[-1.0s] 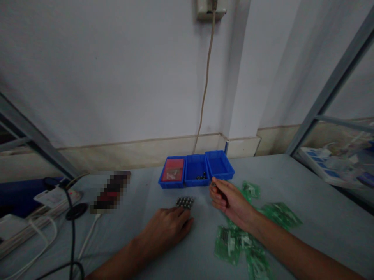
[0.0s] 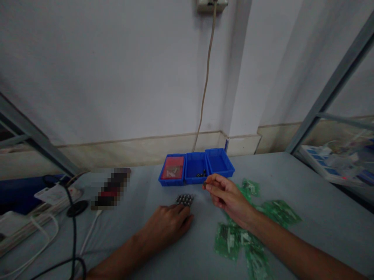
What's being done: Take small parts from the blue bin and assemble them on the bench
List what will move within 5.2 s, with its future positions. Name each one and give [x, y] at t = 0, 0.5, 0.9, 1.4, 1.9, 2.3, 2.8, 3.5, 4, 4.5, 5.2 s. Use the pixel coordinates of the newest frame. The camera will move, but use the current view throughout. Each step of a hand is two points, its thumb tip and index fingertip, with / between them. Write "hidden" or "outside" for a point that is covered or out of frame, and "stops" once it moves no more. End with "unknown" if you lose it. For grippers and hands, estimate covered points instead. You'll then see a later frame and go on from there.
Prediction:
small dark metal part: [205, 185] [208, 184] [213, 181] [211, 182] [204, 188] [205, 187] [213, 182] [206, 185] [205, 186] [205, 187] [206, 184]
right hand: [206, 186]/[207, 184] [211, 180]/[209, 187] [214, 176]/[217, 192] [212, 178]/[212, 187] [202, 191]/[206, 187] [206, 184]/[205, 188] [213, 176]/[220, 193] [204, 187]/[209, 185] [205, 186]/[207, 185] [207, 183]/[205, 186] [207, 183]/[207, 184]

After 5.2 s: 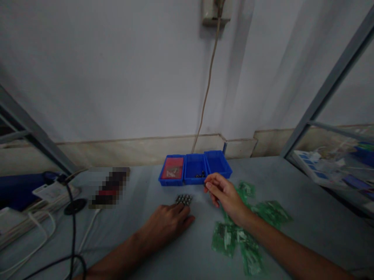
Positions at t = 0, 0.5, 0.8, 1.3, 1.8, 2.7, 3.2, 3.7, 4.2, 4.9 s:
right hand: [206, 183]/[206, 184] [206, 183]/[205, 181] [208, 180]/[205, 182] [208, 180]/[207, 182] [206, 186]/[205, 181] [211, 179]/[207, 175] [210, 182]/[203, 174] [208, 185]/[201, 176] [198, 206]/[196, 208] [196, 219]/[198, 218]

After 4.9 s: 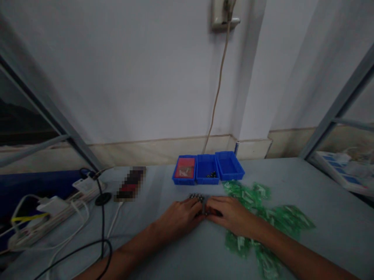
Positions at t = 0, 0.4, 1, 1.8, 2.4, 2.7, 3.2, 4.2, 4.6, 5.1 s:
small dark metal part: hidden [205, 214] [212, 197] [215, 190] [215, 188] [218, 185] [220, 180] [223, 180] [217, 182] [220, 180]
left hand: [204, 216]/[202, 213] [201, 216]/[198, 212] [198, 212]/[196, 211] [195, 210]/[195, 214] [198, 211]/[195, 213] [197, 209]/[195, 213] [198, 210]/[195, 211] [197, 209]/[195, 210] [199, 210]/[196, 212] [199, 211]/[197, 212]
right hand: [208, 218]/[210, 217] [210, 216]/[211, 216] [214, 198]/[214, 199] [214, 187]/[217, 191] [215, 186]/[217, 190] [218, 182]/[219, 190] [221, 178]/[221, 181] [223, 176]/[223, 185] [217, 183]/[219, 183] [221, 179]/[218, 180]

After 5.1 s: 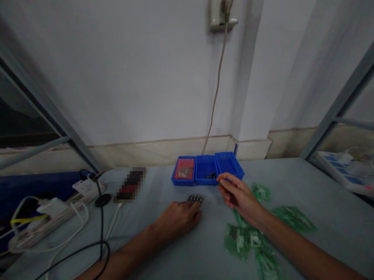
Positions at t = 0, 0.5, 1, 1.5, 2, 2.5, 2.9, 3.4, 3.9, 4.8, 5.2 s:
right hand: [220, 180]/[218, 181] [217, 184]/[218, 181] [221, 180]/[219, 180] [219, 183]/[218, 181] [219, 183]/[216, 178] [220, 180]/[218, 181] [218, 183]/[216, 180] [220, 179]/[220, 181] [220, 183]/[214, 175] [206, 221]/[201, 214] [209, 217]/[209, 218]

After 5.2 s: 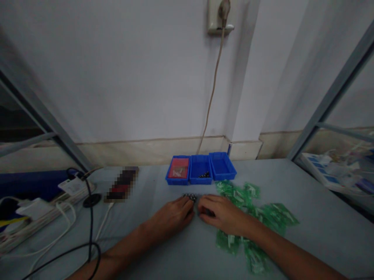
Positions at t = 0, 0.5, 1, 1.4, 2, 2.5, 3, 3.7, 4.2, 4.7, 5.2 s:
small dark metal part: hidden [208, 193] [209, 184] [208, 186] [213, 182] [208, 184] [211, 183] [212, 183] [212, 183] stops
right hand: [202, 215]/[202, 216] [207, 187]/[209, 190] [211, 183]/[209, 183] [209, 185]/[207, 183] [212, 182]/[209, 183] [209, 186]/[208, 182] [211, 182]/[208, 183] [212, 182]/[209, 182] [211, 183]/[209, 183] [212, 182]/[209, 182] [210, 185]/[208, 183]

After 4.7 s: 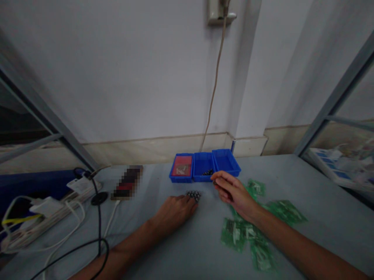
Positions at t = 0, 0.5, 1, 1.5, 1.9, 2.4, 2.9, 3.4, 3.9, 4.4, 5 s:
small dark metal part: [214, 181] [213, 182] [217, 183] [212, 181] [219, 179] [213, 181] [222, 178] [214, 181] [218, 177] [223, 175] [218, 176]
left hand: [196, 205]/[192, 207] [196, 207]/[193, 207] [196, 208]/[192, 209] [196, 209]/[192, 210] [195, 209]/[191, 211] [197, 210]/[193, 210] [198, 212]/[193, 212] [199, 213]/[192, 213] [199, 213]/[193, 214] [199, 215]/[192, 214] [200, 216]/[194, 212]
right hand: [216, 179]/[213, 179] [214, 182]/[212, 180] [215, 179]/[212, 181] [213, 181]/[212, 179] [218, 178]/[216, 179] [213, 183]/[212, 178] [221, 177]/[218, 176] [215, 184]/[213, 179] [219, 175]/[216, 175] [222, 174]/[220, 173] [218, 176]/[217, 177]

